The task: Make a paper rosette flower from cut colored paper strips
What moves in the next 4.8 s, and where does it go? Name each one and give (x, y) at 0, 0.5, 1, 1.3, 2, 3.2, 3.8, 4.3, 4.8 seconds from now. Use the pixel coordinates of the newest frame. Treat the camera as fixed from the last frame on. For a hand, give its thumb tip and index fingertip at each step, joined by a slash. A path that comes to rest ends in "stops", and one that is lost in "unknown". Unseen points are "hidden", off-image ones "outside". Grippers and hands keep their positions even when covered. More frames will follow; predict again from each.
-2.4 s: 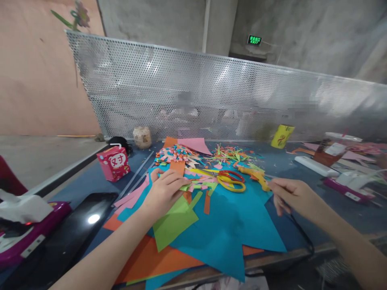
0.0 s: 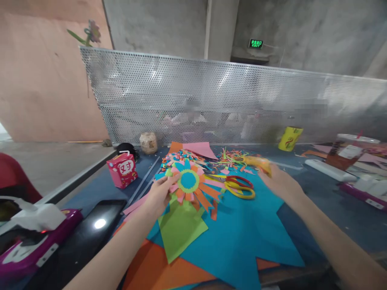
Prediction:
multicolored paper rosette: (188, 180) (179, 195) (186, 209) stops
yellow hot glue gun: (260, 164) (235, 168) (236, 169) (237, 167) (240, 173) (230, 184) stops
light green paper strip: (203, 207) (203, 207) (203, 207) (208, 206) (199, 192) (196, 192) stops
left hand: (181, 175)/(178, 177) (176, 180)/(173, 183) (208, 213)/(211, 192) (203, 208)/(210, 195) (203, 188)/(193, 183) (199, 186)/(190, 183) stops
right hand: (258, 171)/(262, 171) (240, 178)/(241, 166) (242, 181)/(242, 168) (243, 178)/(244, 166) (240, 184)/(245, 171) (238, 191)/(234, 181) (238, 192)/(234, 184) (241, 190)/(235, 183) (242, 190)/(236, 182)

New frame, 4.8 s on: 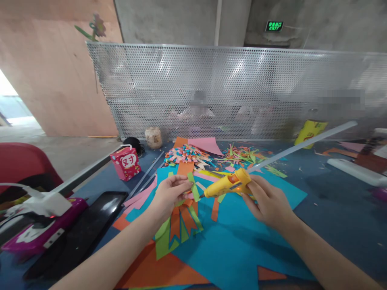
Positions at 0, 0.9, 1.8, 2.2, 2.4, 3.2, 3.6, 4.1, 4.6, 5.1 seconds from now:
multicolored paper rosette: (181, 209) (181, 209) (181, 209) (181, 209) (181, 209) (181, 209) (174, 196) (178, 202) (184, 211) (187, 214)
yellow hot glue gun: (230, 184) (229, 184) (237, 169) (273, 159) (267, 166) (287, 179) stops
light green paper strip: (194, 188) (194, 186) (193, 186) (195, 186) (197, 188) (207, 176) (227, 165) (224, 168) (222, 171) (220, 175)
left hand: (196, 183)/(187, 179) (196, 183)/(187, 180) (193, 181)/(186, 178) (197, 182)/(189, 177) (199, 183)/(191, 178) (191, 177)/(186, 173) (175, 167)/(170, 162) (177, 188)/(169, 185) (179, 194)/(179, 183) (182, 197)/(182, 185)
right hand: (245, 190)/(238, 181) (244, 191)/(238, 184) (246, 180)/(247, 170) (269, 166)/(277, 167) (266, 171)/(271, 172) (210, 170)/(212, 174) (230, 158)/(233, 164) (228, 162)/(229, 165) (225, 165)/(228, 168) (222, 168)/(224, 168)

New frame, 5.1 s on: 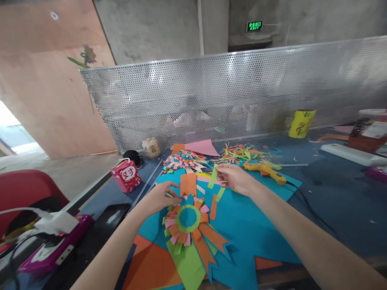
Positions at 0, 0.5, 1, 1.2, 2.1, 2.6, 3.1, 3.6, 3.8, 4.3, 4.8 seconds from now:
multicolored paper rosette: (188, 217) (190, 206) (192, 209) (191, 208) (189, 193) (187, 187) (185, 185) (193, 188) (206, 199) (198, 196) (197, 191)
light green paper strip: (213, 176) (218, 191) (212, 201) (213, 200) (227, 165) (230, 157) (223, 154) (227, 160) (238, 154) (229, 162) (227, 188)
left hand: (180, 201)/(180, 190) (182, 188)/(181, 170) (185, 186)/(184, 177) (186, 185)/(184, 179) (183, 185)/(181, 178) (180, 185)/(177, 180) (176, 197)/(180, 198) (181, 196)/(176, 193) (189, 199)/(176, 195) (184, 200)/(181, 200) (179, 200)/(185, 203)
right hand: (215, 169)/(218, 169) (213, 179)/(212, 178) (206, 188)/(202, 188) (205, 187)/(203, 187) (227, 155)/(229, 160) (229, 153)/(232, 157) (227, 160)/(231, 153) (230, 163)/(236, 159) (234, 155)/(238, 153) (232, 162)/(229, 161) (229, 189)/(221, 186)

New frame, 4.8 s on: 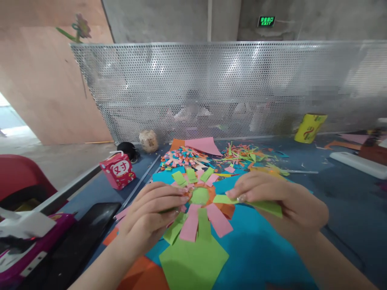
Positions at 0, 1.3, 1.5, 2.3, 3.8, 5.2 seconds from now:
multicolored paper rosette: (200, 197) (201, 196) (199, 193) (205, 202) (194, 189) (194, 189)
light green paper strip: (248, 204) (245, 208) (239, 187) (229, 167) (241, 205) (237, 207)
left hand: (181, 211)/(189, 217) (177, 206)/(179, 208) (182, 204)/(175, 203) (191, 198)/(180, 195) (177, 205)/(183, 206) (173, 202)/(177, 202)
right hand: (248, 203)/(242, 202) (225, 202)/(223, 188) (225, 191)/(222, 181) (219, 186)/(225, 176) (226, 199)/(219, 179) (227, 198)/(223, 182)

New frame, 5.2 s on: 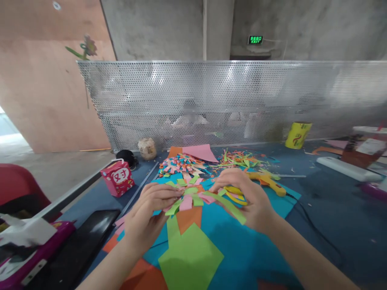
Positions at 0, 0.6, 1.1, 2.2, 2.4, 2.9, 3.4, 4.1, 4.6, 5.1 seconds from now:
multicolored paper rosette: (191, 193) (176, 177) (176, 176) (187, 191) stops
yellow hot glue gun: (267, 180) (267, 180) (267, 180) (260, 177) (259, 177) (249, 167) (246, 170) stops
light green paper strip: (229, 206) (177, 146) (177, 148) (222, 204) (220, 206) (221, 204) stops
left hand: (172, 205)/(176, 204) (166, 179)/(155, 181) (167, 179)/(157, 180) (177, 206)/(179, 210) (178, 208)/(180, 212) (177, 206)/(180, 209) (177, 205)/(180, 210) stops
right hand: (220, 199)/(216, 185) (237, 164)/(236, 161) (234, 167)/(242, 166) (255, 178)/(269, 182) (261, 177)/(272, 180) (258, 186)/(269, 174) (261, 190)/(270, 177) (265, 189)/(272, 178) (266, 190)/(270, 179) (264, 188)/(269, 178)

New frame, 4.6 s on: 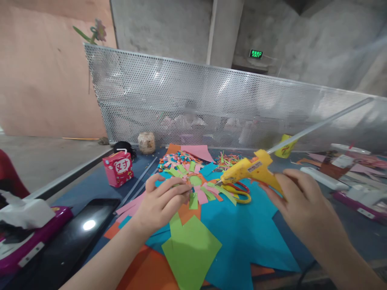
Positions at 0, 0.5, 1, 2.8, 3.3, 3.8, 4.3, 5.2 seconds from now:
multicolored paper rosette: (195, 181) (196, 181) (195, 181) (185, 171) (190, 176) (197, 181) (197, 182) (202, 185)
yellow hot glue gun: (250, 168) (248, 168) (251, 169) hidden (270, 182) stops
light green paper strip: (227, 194) (228, 194) (227, 194) (194, 155) (202, 150) (215, 166) (216, 183) hidden
left hand: (184, 193)/(186, 199) (183, 193)/(186, 200) (186, 192)/(188, 198) (174, 174)/(166, 180) (179, 177)/(170, 181) (184, 188)/(183, 190) (185, 195)/(190, 195) (189, 191)/(186, 192)

